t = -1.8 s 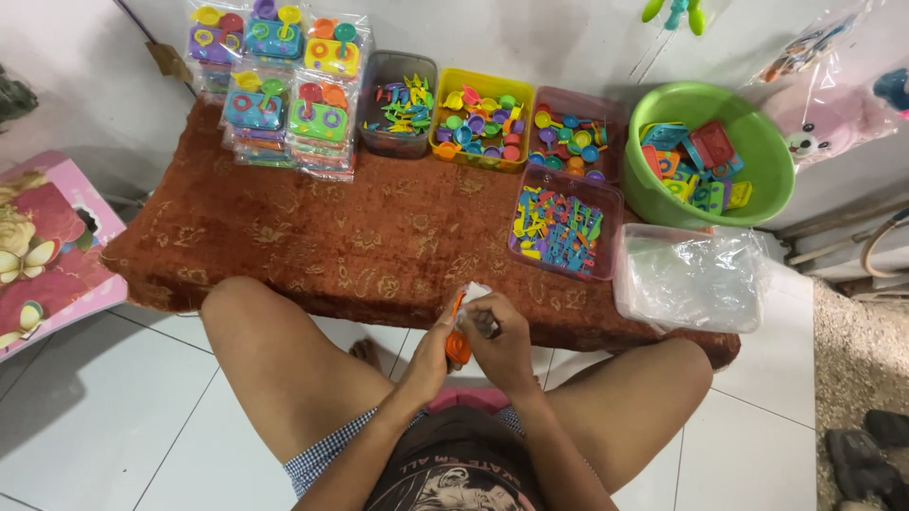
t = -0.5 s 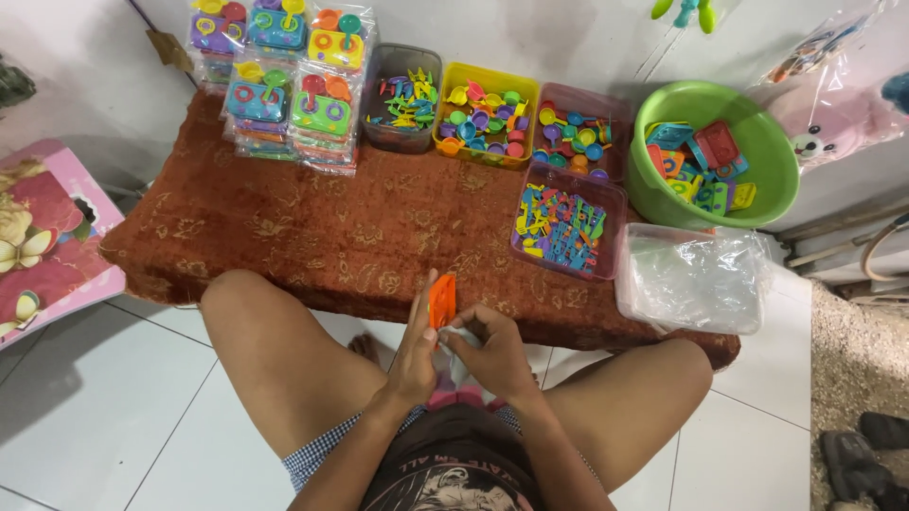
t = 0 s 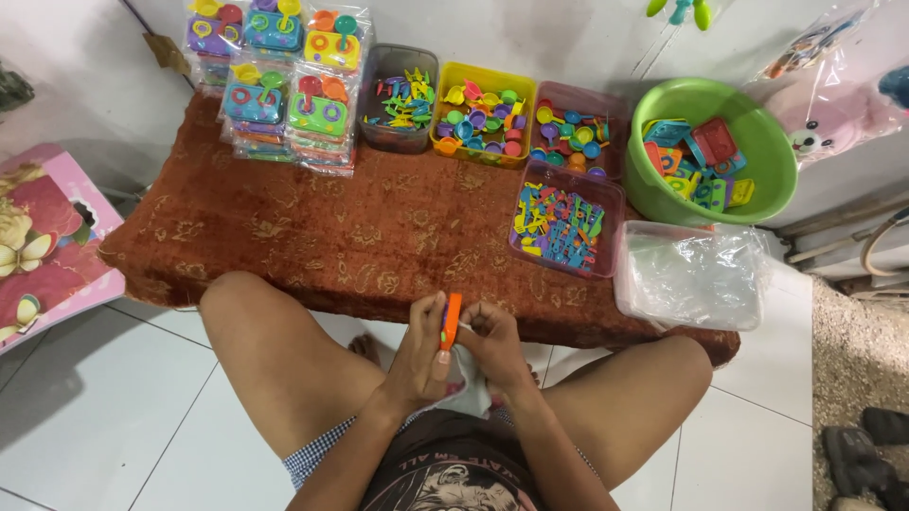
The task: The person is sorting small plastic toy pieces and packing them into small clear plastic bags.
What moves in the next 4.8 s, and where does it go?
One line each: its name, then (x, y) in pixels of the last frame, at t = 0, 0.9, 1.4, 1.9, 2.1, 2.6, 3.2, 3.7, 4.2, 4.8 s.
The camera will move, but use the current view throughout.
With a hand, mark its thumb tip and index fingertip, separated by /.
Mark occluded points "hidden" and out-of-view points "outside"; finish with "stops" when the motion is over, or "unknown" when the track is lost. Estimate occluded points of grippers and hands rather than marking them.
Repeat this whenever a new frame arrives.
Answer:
purple and white cloth: (464, 380) (475, 334) (470, 345) (465, 375) (460, 372) (476, 330) (481, 331) (480, 325) (472, 336) (468, 345)
left hand: (443, 351)/(445, 292) (444, 324)/(460, 289) (435, 318)/(451, 283) (442, 324)/(463, 280) (440, 318)/(461, 279) (436, 319)/(458, 286) (444, 320)/(469, 337) (447, 322)/(466, 350) (441, 320)/(469, 329) (438, 322)/(461, 287)
right hand: (444, 327)/(456, 327) (458, 321)/(457, 316) (452, 330)/(454, 325) (452, 334)/(456, 324) (447, 330)/(454, 321) (457, 316)/(462, 315) (464, 310)/(473, 309) (472, 303)/(474, 307) (451, 327)/(450, 319) (462, 316)/(469, 313)

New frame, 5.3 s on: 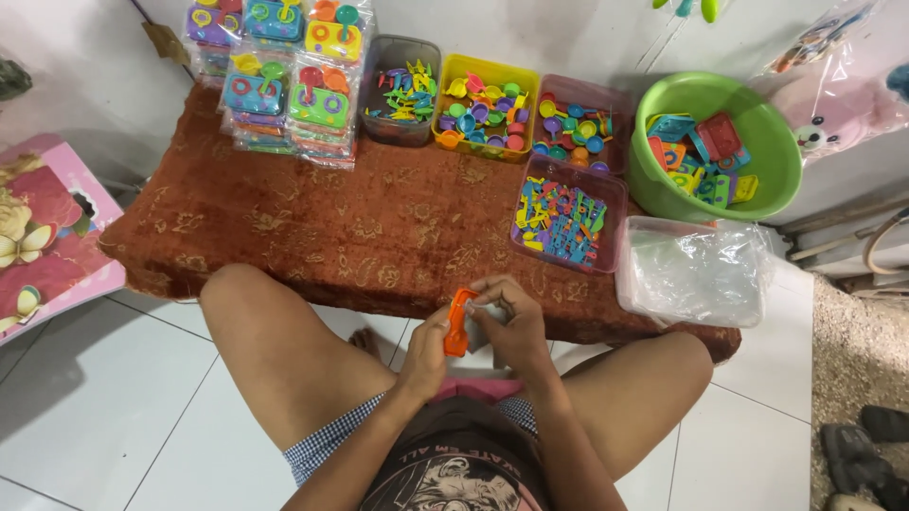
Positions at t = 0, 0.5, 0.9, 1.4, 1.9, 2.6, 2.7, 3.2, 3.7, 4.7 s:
orange toy stove: (457, 322) (457, 323) (461, 303) (460, 325) (453, 310) (456, 309) (457, 307) (456, 302) (450, 305) (459, 314)
purple and white cloth: (477, 328) (478, 323) (471, 349) (491, 318) (484, 315) (471, 327) (469, 328) (469, 340) (466, 337) (463, 351)
left hand: (444, 324)/(474, 328) (440, 326)/(472, 319) (447, 327)/(465, 289) (449, 314)/(469, 344) (437, 308)/(468, 310) (444, 315)/(467, 297) (443, 312)/(465, 292) (444, 310)/(458, 285) (434, 310)/(449, 289) (448, 318)/(470, 312)
right hand: (466, 311)/(473, 307) (475, 306)/(480, 304) (463, 317)/(473, 315) (478, 304)/(482, 303) (479, 331)/(485, 325) (457, 317)/(469, 315) (458, 318)/(468, 316) (451, 333)/(455, 329) (454, 333)/(458, 330) (457, 323)/(463, 324)

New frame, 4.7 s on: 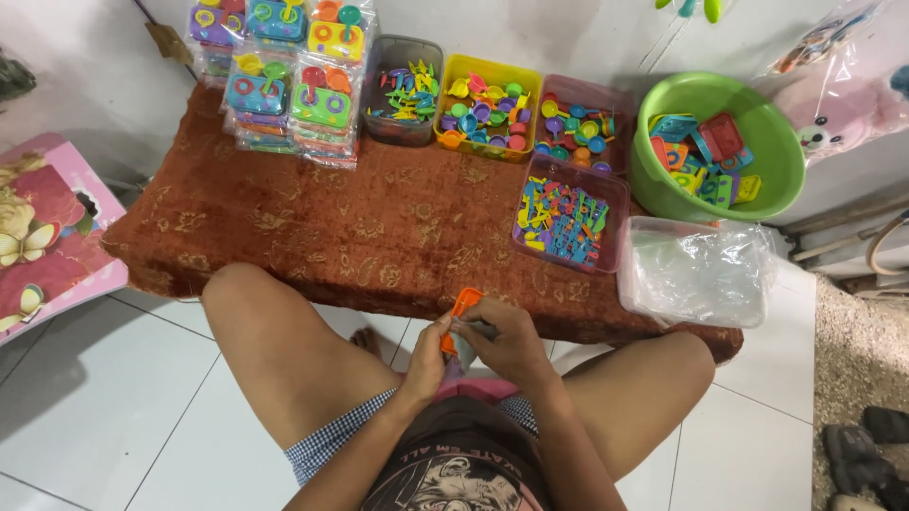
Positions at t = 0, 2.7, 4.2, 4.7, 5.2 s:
orange toy stove: (459, 314) (455, 220) stops
purple and white cloth: (463, 351) hidden (489, 320) (493, 297) (494, 296)
right hand: (457, 323)/(463, 324) (547, 186)/(550, 173) (503, 307)/(502, 303) (525, 301)/(507, 288) (533, 291)/(512, 289)

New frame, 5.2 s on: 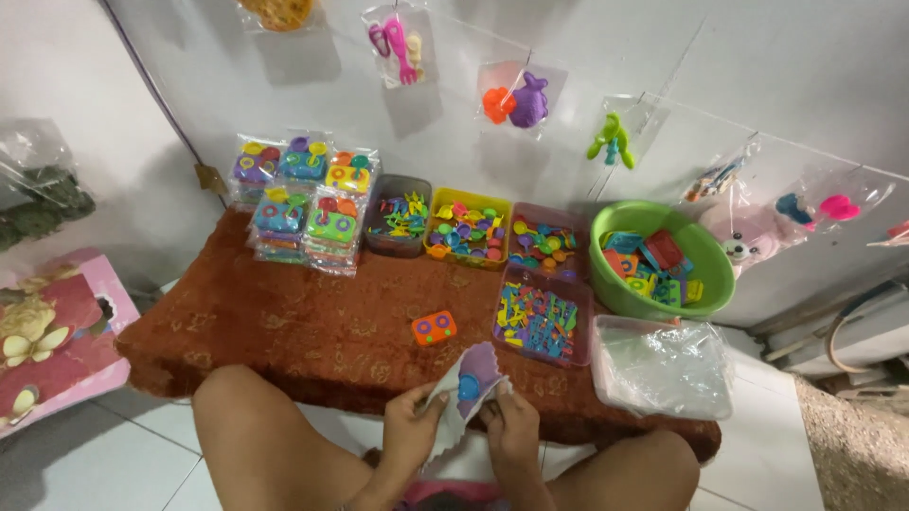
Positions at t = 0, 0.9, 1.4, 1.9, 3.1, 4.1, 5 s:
purple and white cloth: (466, 395) (460, 408) (460, 410) (453, 412) (459, 423) (456, 426) (433, 412)
left hand: (445, 401)/(447, 391) (452, 407)/(454, 398) (454, 409)/(454, 407) (446, 409)/(447, 406) (450, 421)/(455, 414) (444, 425)/(451, 417) (435, 404)/(437, 399)
right hand: (501, 390)/(482, 389) (473, 406)/(473, 387) (471, 413)/(470, 394) (464, 409)/(466, 396) (473, 413)/(468, 403) (466, 413)/(468, 397) (443, 393)/(440, 390)

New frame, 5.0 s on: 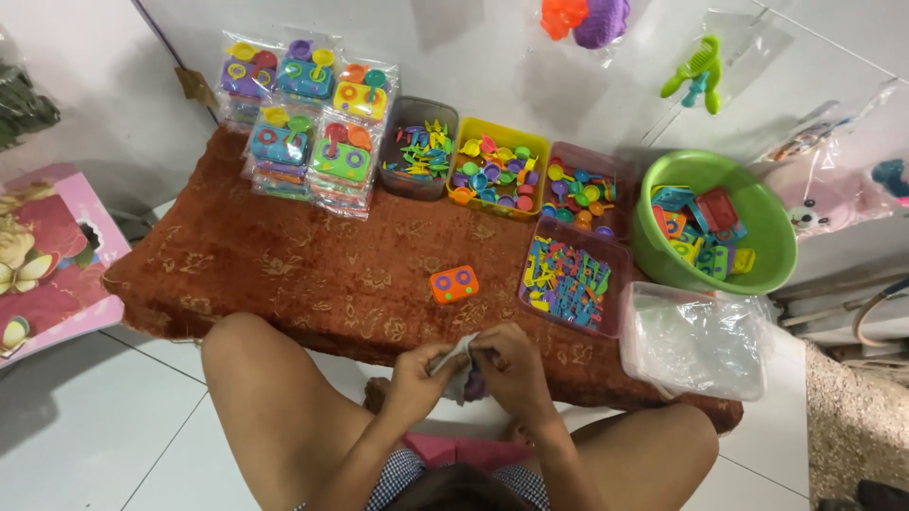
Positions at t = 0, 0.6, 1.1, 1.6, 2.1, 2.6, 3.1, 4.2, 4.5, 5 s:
purple and white cloth: (462, 368) (455, 340) (466, 330) (459, 336) (471, 335) (465, 342) (410, 301) (426, 318) (425, 318) (427, 305)
blue toy frying pan: hidden (469, 339) (455, 334) (452, 338) (474, 347) (488, 296) (501, 251) (486, 252) stops
left hand: (463, 358)/(464, 352) (462, 345)/(461, 330) (448, 339)/(450, 318) (446, 343)/(446, 324) (466, 356)/(467, 333) (454, 346)/(461, 324) (382, 292)/(400, 285) (409, 333)/(411, 327) (407, 328)/(412, 322) (383, 308)/(409, 298)
right hand: (474, 349)/(471, 347) (468, 347)/(467, 335) (461, 371)/(458, 360) (470, 375)/(460, 367) (493, 370)/(483, 356) (479, 356)/(478, 354) (517, 263)/(518, 261) (477, 155)/(474, 143) (477, 169)/(477, 154) (477, 225)/(478, 208)

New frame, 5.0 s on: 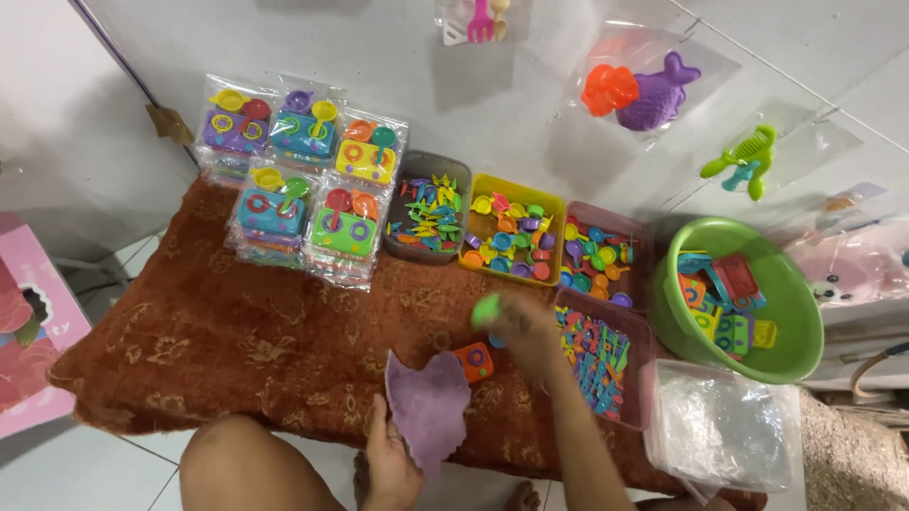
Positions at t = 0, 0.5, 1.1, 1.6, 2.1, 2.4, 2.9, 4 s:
purple and white cloth: (428, 406) (451, 452) (478, 501) (477, 505) (475, 498) (474, 508) (478, 491) (464, 510)
green toy pot: (486, 311) (459, 436) (488, 492) (482, 507) (493, 504) (499, 493) (494, 490) (491, 509)
left hand: (378, 413)/(407, 395) (437, 440)/(460, 427) (461, 495)/(482, 493) (431, 475)/(465, 470) (443, 475)/(463, 465) (439, 481)/(468, 480) (460, 497)/(474, 470) (460, 491)/(466, 482)
right hand: (487, 324)/(487, 303) (500, 459)/(499, 436) outside/(496, 500) outside outside outside outside outside

